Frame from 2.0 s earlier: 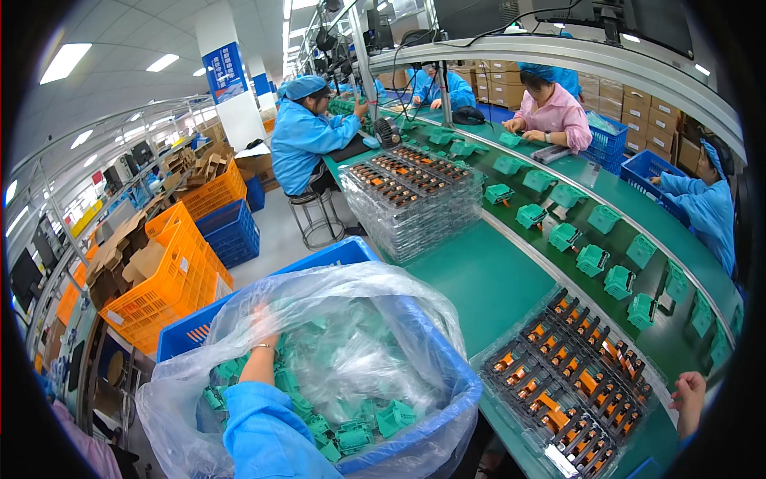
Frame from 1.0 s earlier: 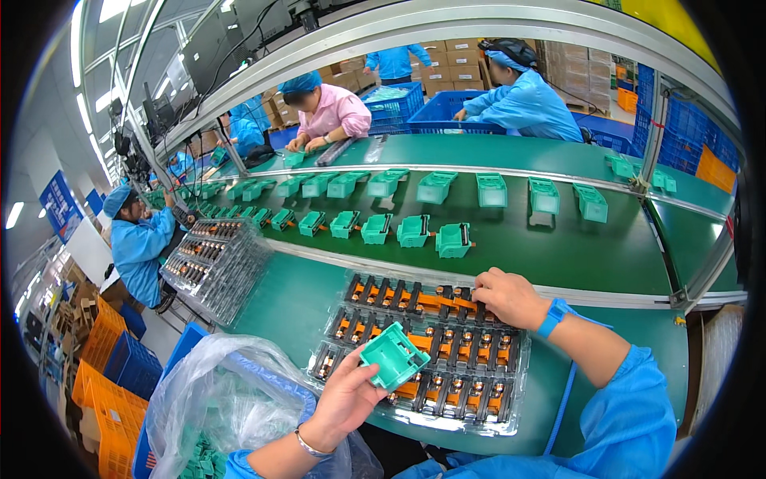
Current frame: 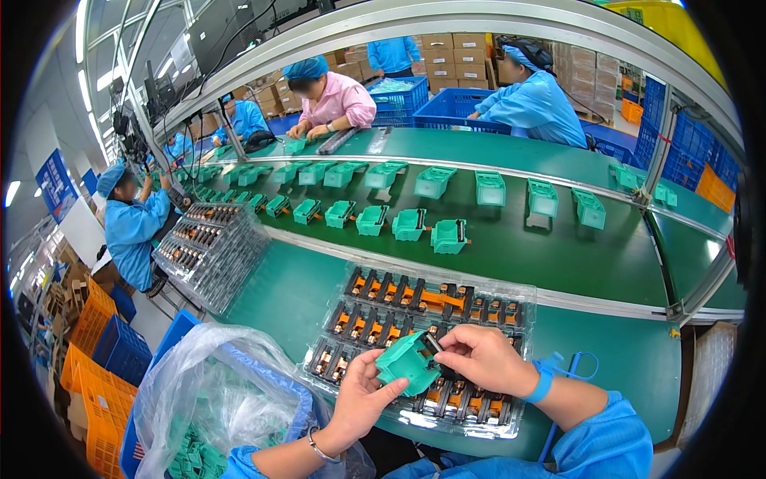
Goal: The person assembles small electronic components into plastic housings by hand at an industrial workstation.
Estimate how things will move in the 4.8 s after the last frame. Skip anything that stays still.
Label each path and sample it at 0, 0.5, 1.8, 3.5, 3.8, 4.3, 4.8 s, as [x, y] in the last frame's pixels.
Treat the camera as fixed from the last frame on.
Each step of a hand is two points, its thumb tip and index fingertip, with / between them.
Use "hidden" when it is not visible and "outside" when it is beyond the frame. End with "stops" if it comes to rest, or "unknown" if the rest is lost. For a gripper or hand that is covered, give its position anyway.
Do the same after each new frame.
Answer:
green plastic housing: [407, 364] [415, 374] [507, 242] [463, 245] stops
green plastic housing: hidden hidden hidden [309, 374] [383, 354] [425, 386] [399, 346]
black component with orange ribbon: [433, 347] [438, 361] [525, 241] [478, 242] stops
black component with orange ribbon: hidden hidden hidden [493, 277] [425, 366] [438, 379] [444, 337]
left hand: [404, 381]/[386, 355] [412, 393]/[394, 361] [286, 399]/[282, 386] [296, 371]/[299, 350] [382, 361]/[369, 336] [400, 391]/[406, 375] [380, 369]/[375, 360]
right hand: [440, 357]/[445, 349] [442, 370]/[449, 365] [521, 249]/[527, 249] [502, 280]/[499, 282] [429, 374]/[429, 374] [445, 388]/[447, 384] [454, 351]/[453, 339]

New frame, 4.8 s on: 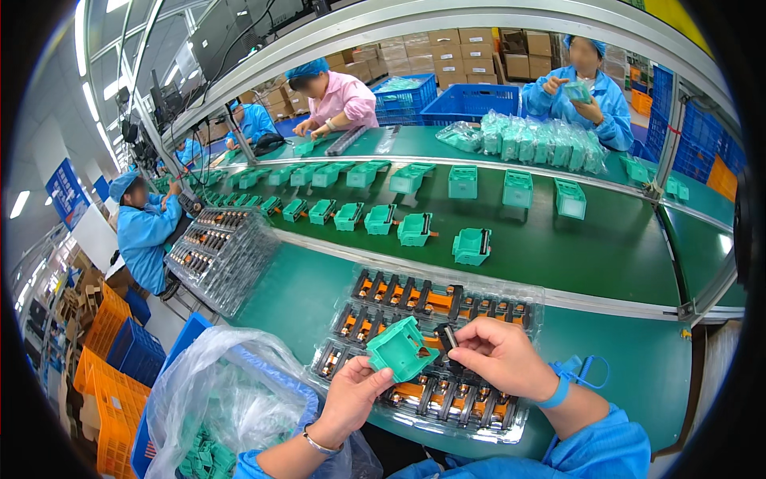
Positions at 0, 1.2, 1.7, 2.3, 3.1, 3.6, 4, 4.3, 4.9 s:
green plastic housing: [402, 350] [418, 369] [417, 370] [505, 245] [448, 259] stops
green plastic housing: hidden hidden hidden hidden hidden [218, 454] [258, 393] [370, 353] [400, 351]
black component with orange ribbon: [446, 341] [440, 357] [447, 354] [522, 240] hidden hidden [464, 253] stops
black component with orange ribbon: hidden hidden hidden hidden hidden [481, 267] [437, 373] [380, 397] [455, 328]
left hand: [385, 372]/[380, 362] [406, 398]/[396, 383] [409, 399]/[399, 381] [239, 422]/[232, 408] outside/[276, 477] [204, 458]/[201, 449] [247, 403]/[248, 387] [357, 363]/[342, 348] [378, 376]/[382, 366]
right hand: [456, 355]/[456, 343] [444, 367]/[449, 357] [444, 362]/[443, 348] [521, 246]/[527, 245] [479, 301]/[458, 300] [484, 268]/[478, 262] [438, 377]/[438, 366] [383, 409]/[381, 387] [457, 334]/[455, 319]

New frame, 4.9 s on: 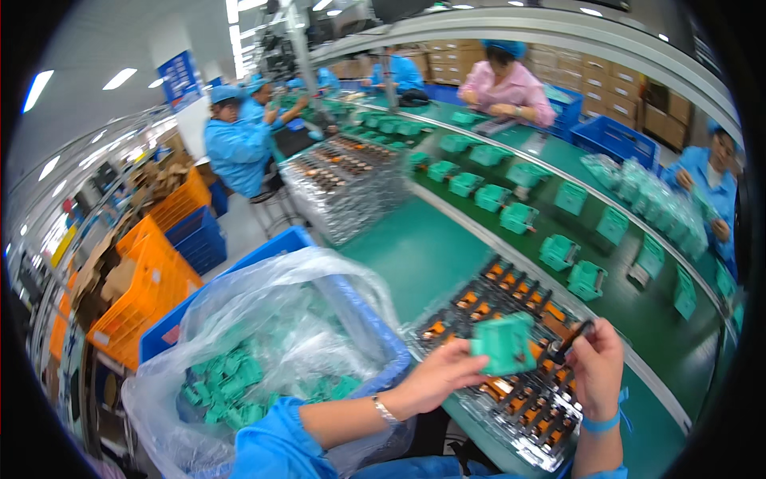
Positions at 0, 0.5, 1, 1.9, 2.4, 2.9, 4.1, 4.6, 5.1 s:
green plastic housing: [504, 344] [489, 350] [493, 361] [494, 368] [620, 286] [593, 288] stops
black component with orange ribbon: [572, 341] [537, 348] [525, 358] [522, 366] [641, 287] hidden [609, 282] stops
clear plastic bag of green housings: [263, 359] [263, 359] [263, 359] [263, 359] [263, 359] [286, 377] [273, 383] [271, 368] [266, 332]
left hand: [480, 359]/[484, 351] [478, 376]/[476, 357] [478, 387]/[479, 367] [482, 401]/[484, 378] [326, 378]/[325, 361] [194, 394]/[180, 389] [149, 420]/[145, 417] [137, 281]/[142, 275] [129, 161]/[132, 152]
right hand: [572, 347]/[576, 333] [534, 363]/[542, 350] [525, 365]/[531, 355] [519, 374]/[527, 362] [640, 290]/[645, 293] [631, 274]/[629, 279] [634, 289]/[632, 281] [625, 311]/[622, 303] [612, 329]/[609, 320]

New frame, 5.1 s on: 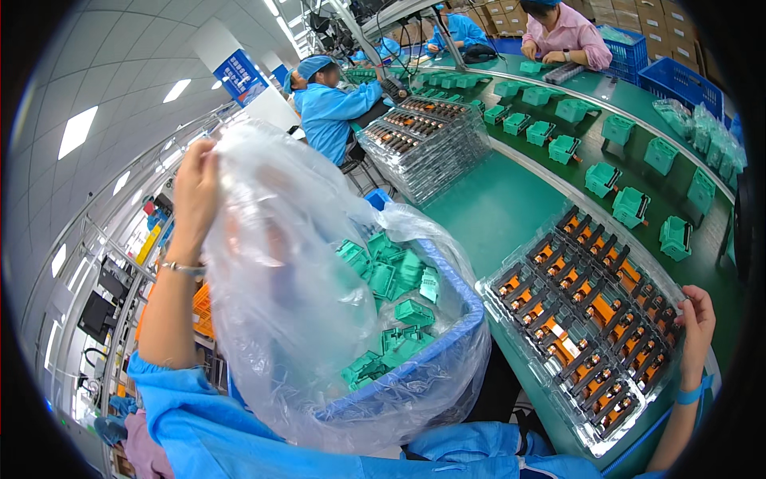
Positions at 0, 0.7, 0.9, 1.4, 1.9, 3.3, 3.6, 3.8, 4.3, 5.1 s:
green plastic housing: hidden hidden hidden hidden hidden hidden hidden hidden [278, 295] [557, 319]
clear plastic bag of green housings: [341, 293] [322, 304] [359, 312] [424, 307] [411, 304] [353, 326] stops
left hand: [187, 156]/[189, 148] [189, 168]/[193, 151] [337, 158]/[345, 135] [292, 346]/[297, 312] [382, 391]/[405, 371] [339, 366]/[338, 347] [354, 397]/[352, 366] [354, 400]/[351, 379] [282, 307]/[282, 293] [551, 324]/[561, 305]
right hand: [686, 298]/[684, 287] [626, 328]/[622, 309] [417, 373]/[418, 312] [506, 252]/[494, 232] [410, 291]/[402, 255] [636, 389]/[639, 375] unknown

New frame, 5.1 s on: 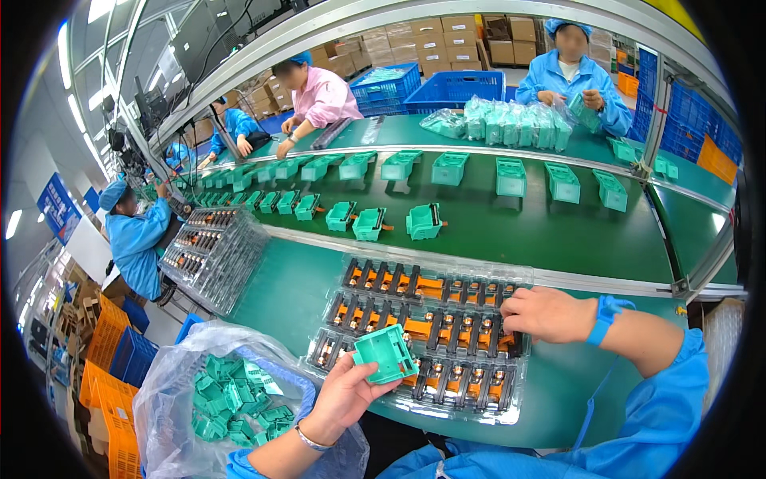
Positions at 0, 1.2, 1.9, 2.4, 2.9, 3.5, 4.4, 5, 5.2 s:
green plastic housing: [385, 354] [398, 360] [439, 292] [484, 222] [437, 226] stops
green plastic housing: hidden hidden hidden hidden hidden [190, 403] [409, 366] [411, 368] [414, 372]
black component with orange ribbon: [509, 340] [423, 349] [461, 285] [498, 217] [451, 222] stops
black component with orange ribbon: hidden hidden hidden hidden hidden [495, 337] [448, 352] [439, 356] [440, 363]
left hand: [374, 364]/[377, 345] [397, 387]/[385, 372] [387, 396]/[376, 364] [203, 450]/[202, 443] [207, 433]/[204, 433] [183, 398]/[187, 385] [408, 392]/[385, 350] [413, 394]/[392, 352] [413, 399]/[394, 355]
right hand: [529, 333]/[514, 329] [429, 356]/[431, 345] [468, 292]/[475, 282] [501, 213]/[505, 213] [529, 234]/[527, 232] [514, 324]/[511, 314] [455, 365]/[459, 353] [445, 367]/[447, 357] [445, 371]/[447, 359]

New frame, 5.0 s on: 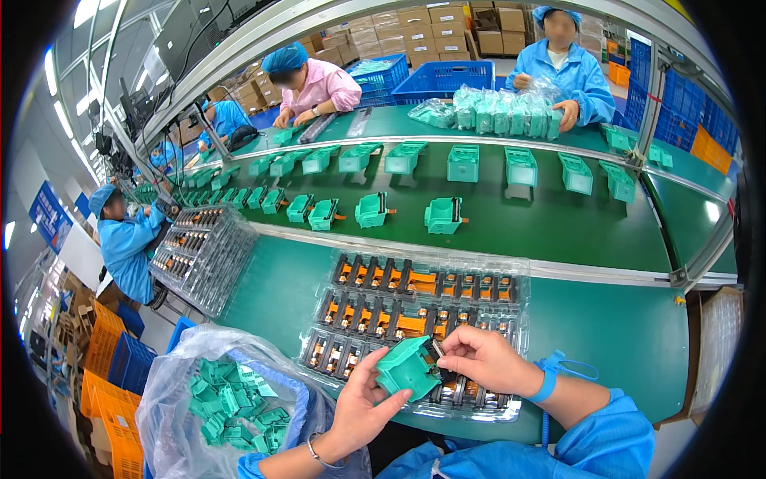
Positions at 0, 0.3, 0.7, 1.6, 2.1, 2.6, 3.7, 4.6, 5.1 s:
green plastic housing: [407, 368] [410, 372] [419, 375] [496, 224] [473, 217] stops
green plastic housing: hidden hidden hidden hidden hidden [177, 416] [406, 354] [417, 367] [421, 371]
black component with orange ribbon: [436, 356] [437, 362] [444, 367] [513, 218] [487, 211] stops
black component with orange ribbon: hidden hidden hidden hidden hidden hidden [452, 339] [442, 358] [444, 360]
left hand: [410, 394]/[387, 351] [410, 398]/[388, 354] [417, 401]/[397, 357] [206, 442]/[203, 435] [222, 439]/[217, 431] [177, 419]/[173, 410] [402, 385]/[392, 368] [412, 399]/[404, 384] [414, 401]/[407, 386]
right hand: [442, 365]/[444, 355] [442, 369]/[444, 357] [444, 374]/[451, 364] [524, 198]/[528, 198] [534, 201]/[534, 202] [513, 313]/[508, 305] [459, 355]/[460, 340] [447, 366]/[449, 353] [448, 372]/[450, 360]

